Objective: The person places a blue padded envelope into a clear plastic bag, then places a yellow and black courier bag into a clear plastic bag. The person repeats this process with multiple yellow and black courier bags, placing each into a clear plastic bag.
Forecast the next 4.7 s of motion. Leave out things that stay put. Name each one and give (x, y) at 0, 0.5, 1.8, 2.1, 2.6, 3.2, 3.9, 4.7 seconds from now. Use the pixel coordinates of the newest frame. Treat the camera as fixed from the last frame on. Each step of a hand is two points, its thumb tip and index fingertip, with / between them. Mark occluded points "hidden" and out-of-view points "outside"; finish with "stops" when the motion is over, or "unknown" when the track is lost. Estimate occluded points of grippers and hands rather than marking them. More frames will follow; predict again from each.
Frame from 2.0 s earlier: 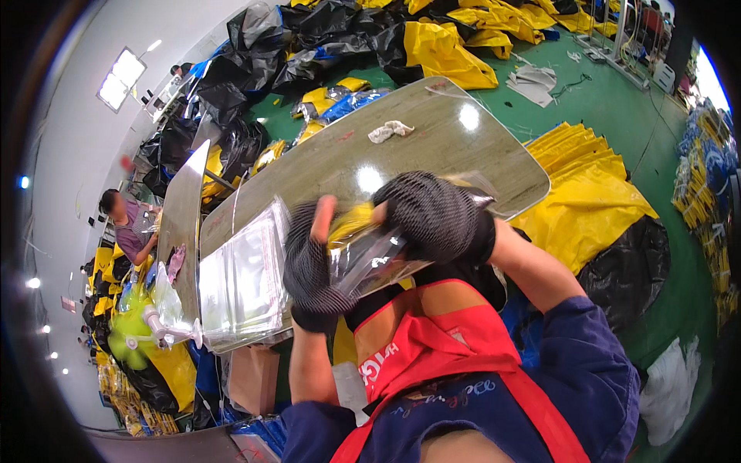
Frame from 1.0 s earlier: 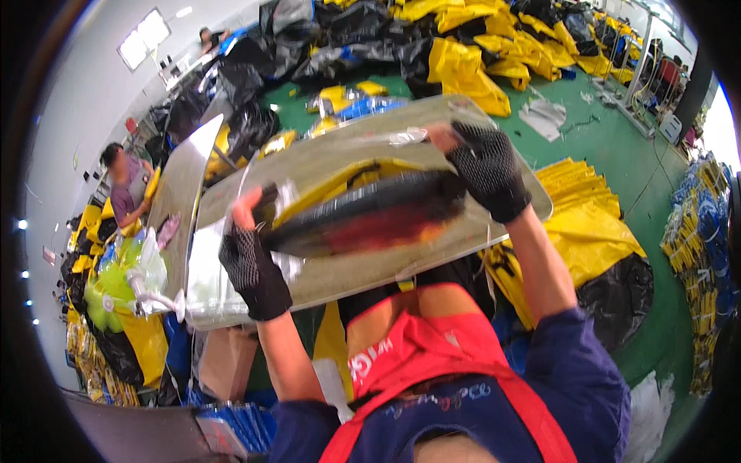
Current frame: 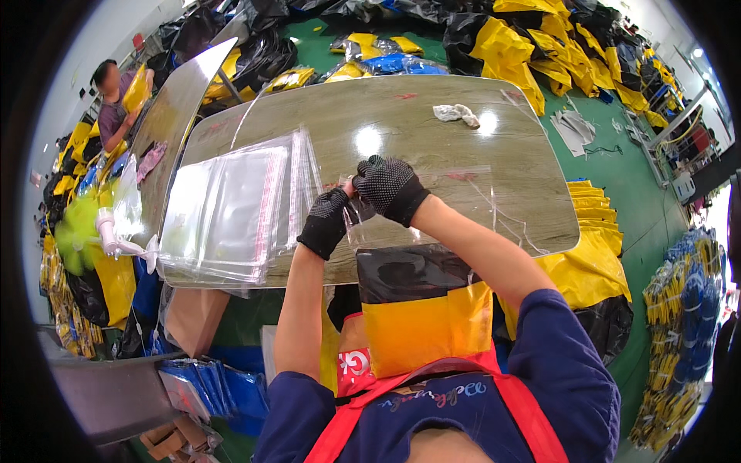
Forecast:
yellow and black courier bag: (424, 308) (419, 300) (450, 61) (386, 44) stops
clear plastic bag: (423, 278) (417, 275) (447, 61) (387, 45) stops
yellow and black courier bag: (588, 284) (588, 284) (568, 290) (574, 285) (601, 276) (501, 235) (414, 228) (401, 214)
thin adhesive backing strip: (417, 177) (515, 136) hidden hidden hidden hidden hidden hidden
left hand: (344, 183)/(357, 185) (322, 185)/(334, 189) (447, 179)/(437, 151) (503, 362)/(517, 352) (401, 245)/(400, 250) (267, 145)/(288, 151) (234, 192)/(226, 182) (453, 272)/(461, 226)
right hand: (356, 190)/(360, 188) (511, 121)/(506, 123) (503, 274)/(506, 273) (502, 268)/(517, 261) (587, 245)/(582, 241) (409, 276)/(413, 247) (557, 203)/(557, 205) (475, 125)/(475, 95)

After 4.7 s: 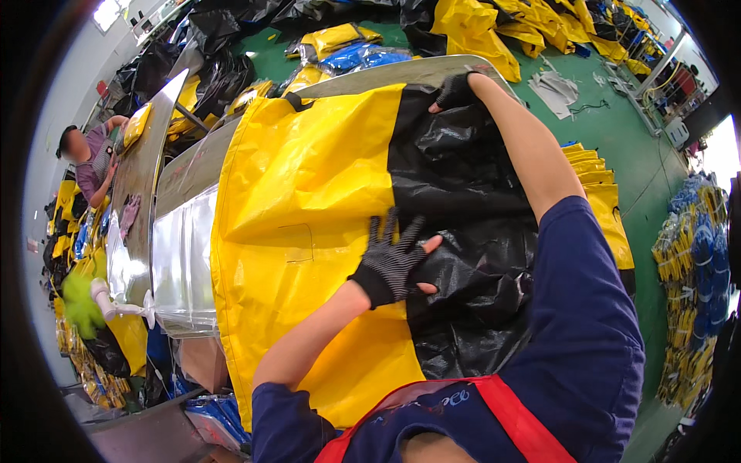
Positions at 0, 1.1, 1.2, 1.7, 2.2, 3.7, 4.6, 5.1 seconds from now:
yellow and black courier bag: (370, 231) (389, 276) (389, 274) (382, 287) (390, 287) (385, 257) (385, 250) (388, 262)
left hand: (435, 287)/(437, 235) (245, 232)/(238, 209) (206, 237)/(201, 215) (411, 311)/(426, 256) (296, 355)/(285, 317) (286, 271)/(254, 239) (244, 351)/(227, 350) (209, 318)/(189, 312)
right hand: (435, 114)/(430, 78) (476, 329)/(451, 314) (480, 337)/(457, 315) (449, 244)/(458, 195) (455, 349)/(448, 332) (458, 203)/(471, 195) (508, 177)/(513, 169) (508, 181)/(514, 176)

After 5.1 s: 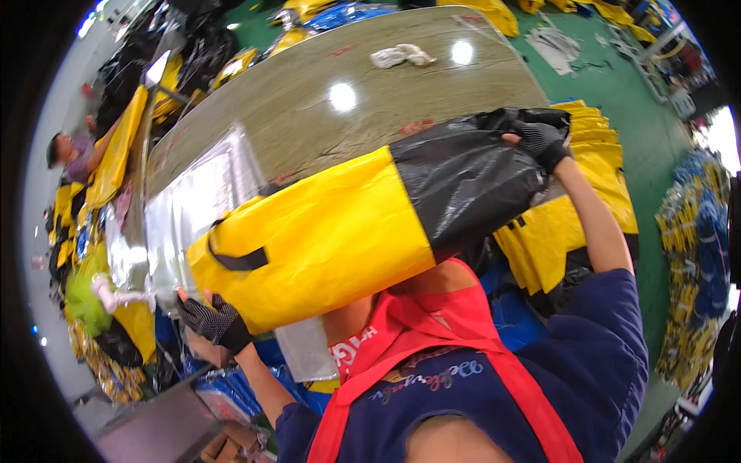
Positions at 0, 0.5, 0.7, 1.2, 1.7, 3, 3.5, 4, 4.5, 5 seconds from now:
yellow and black courier bag: (376, 220) (379, 215) (378, 210) (329, 240) (318, 259) (426, 239) (454, 196) (466, 201) (473, 191) (448, 230)
clear plastic bag: hidden hidden hidden hidden hidden hidden (217, 207) (203, 213) (237, 219) (293, 220)
clear plastic bag: hidden hidden hidden hidden hidden hidden hidden (205, 222) (234, 212) (259, 174)
left hand: (202, 291)/(182, 287) (460, 186)/(438, 150) (470, 177)/(449, 134) (238, 274)/(206, 268) (219, 313)/(235, 265) (360, 185)/(387, 179) (389, 190)/(386, 178) (278, 149)/(272, 126) (307, 218)/(305, 196) (319, 216)/(322, 197)
right hand: (507, 135)/(513, 130) (542, 151)/(532, 142) (529, 156)/(522, 140) (370, 262)/(365, 204) (333, 254)/(316, 233) (481, 201)/(472, 185) (500, 226)/(487, 204) (516, 230)/(508, 213) (524, 221)/(509, 206) (502, 233)/(492, 213)

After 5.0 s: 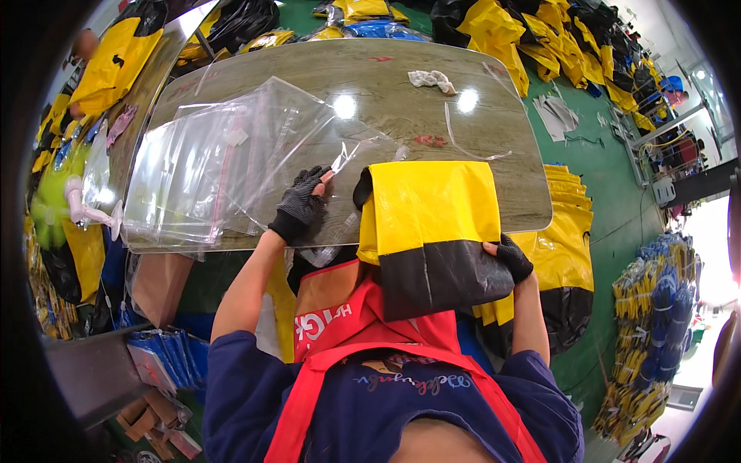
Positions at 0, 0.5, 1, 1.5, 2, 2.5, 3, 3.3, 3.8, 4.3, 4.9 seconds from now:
yellow and black courier bag: (434, 235) (354, 280) (354, 280) (352, 277) (344, 278) (344, 285) (363, 285) (367, 284) (373, 288) (352, 297) (363, 293)
clear plastic bag: (313, 174) (317, 183) (305, 184) (344, 168) (343, 174) (343, 179) (350, 174) (343, 181) (363, 177) (339, 200) (363, 212)
clear plastic bag: (278, 133) (334, 113) stops
left hand: (323, 187)/(330, 173) (323, 243)/(338, 220) (320, 250)/(337, 224) (306, 255)/(305, 222) (273, 242)/(270, 221) (284, 286)/(285, 256) (292, 292)/(292, 288) (314, 291)/(316, 278) (303, 294)/(305, 296) (294, 359)/(308, 335) (320, 281)/(309, 256)
right hand: (483, 246)/(474, 231) (403, 185)/(406, 193) (365, 182)/(373, 181) (411, 215)/(401, 219) (424, 209)/(414, 206) (408, 267)/(408, 261) (410, 286)/(418, 255) (408, 287)/(414, 256) (414, 305)/(411, 288) (418, 353)/(421, 296) (407, 303)/(403, 282)

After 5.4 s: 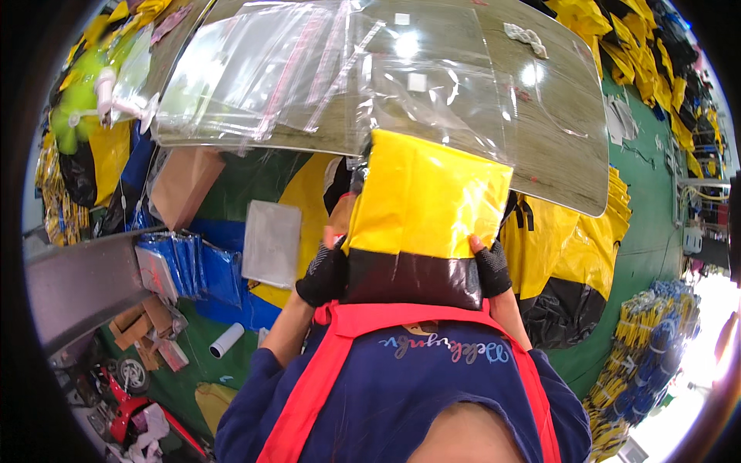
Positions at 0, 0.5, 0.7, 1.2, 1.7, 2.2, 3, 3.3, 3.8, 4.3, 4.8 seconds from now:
yellow and black courier bag: (424, 222) (434, 223) (435, 220) (428, 216) (421, 235) (404, 220) (421, 225) (421, 228) (417, 221) (453, 95) (467, 82)
clear plastic bag: (431, 133) (440, 142) (438, 139) (431, 135) (418, 154) (408, 146) (427, 157) (432, 178) (417, 178) (422, 53) (446, 66)
left hand: (339, 234)/(369, 236) (360, 252)/(384, 233) (366, 256)/(381, 244) (355, 239)/(358, 235) (347, 261)/(356, 256) (365, 261)/(351, 252) (363, 220)/(361, 190) (365, 219)/(368, 189) (347, 246)/(354, 231) (405, 192)/(405, 171) (555, 167)/(570, 143)
right hand: (471, 237)/(470, 222) (485, 233)/(475, 221) (488, 232)/(477, 220) (482, 229)/(472, 217) (478, 265)/(466, 239) (447, 272)/(448, 260) (460, 264)/(455, 242) (475, 242)/(471, 226) (469, 281)/(456, 253) (530, 174)/(549, 142) (534, 149)/(553, 125)

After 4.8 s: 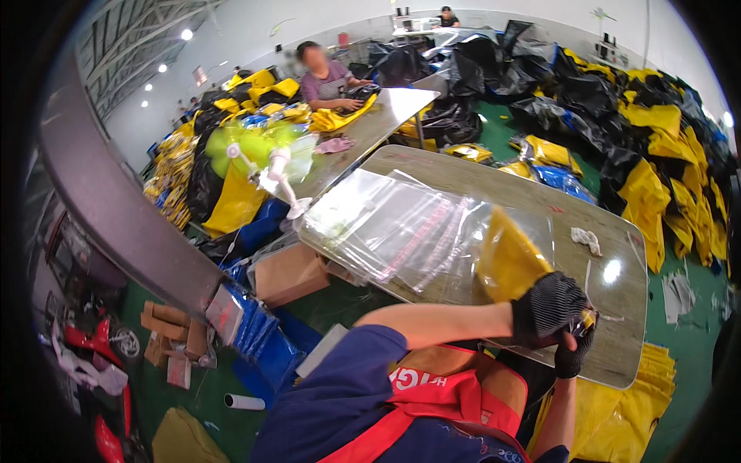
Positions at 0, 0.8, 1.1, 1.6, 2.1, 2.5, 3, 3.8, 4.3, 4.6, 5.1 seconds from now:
yellow and black courier bag: (521, 272) (547, 222) (533, 249) (552, 228) (541, 270) (535, 267) (548, 329) (487, 349) (488, 350) (501, 337) (485, 336)
clear plastic bag: (509, 260) (552, 200) (525, 239) (548, 216) (543, 268) (539, 263) (556, 297) (497, 330) (495, 331) (502, 333) (484, 331)
thin adhesive backing strip: hidden hidden hidden hidden hidden hidden (606, 234) (529, 227) (656, 306) hidden hidden
left hand: (567, 326)/(580, 308) (532, 317)/(529, 308) (492, 403)/(507, 396) (510, 306)/(507, 295) (512, 278)/(505, 221) (463, 201)/(478, 197) (421, 185)/(435, 210) (481, 250)/(489, 261) (470, 247)/(474, 254) (452, 283)/(467, 281) (424, 264)/(426, 261)
right hand: (565, 323)/(583, 303) (581, 302)/(558, 279) (576, 297)/(581, 278) (572, 293)/(570, 275) (604, 313)/(646, 283) (620, 254)/(608, 244) (683, 261)/(652, 276) (533, 231)/(539, 230) (570, 285)/(562, 284) (571, 337)/(560, 335) (508, 314)/(511, 295)

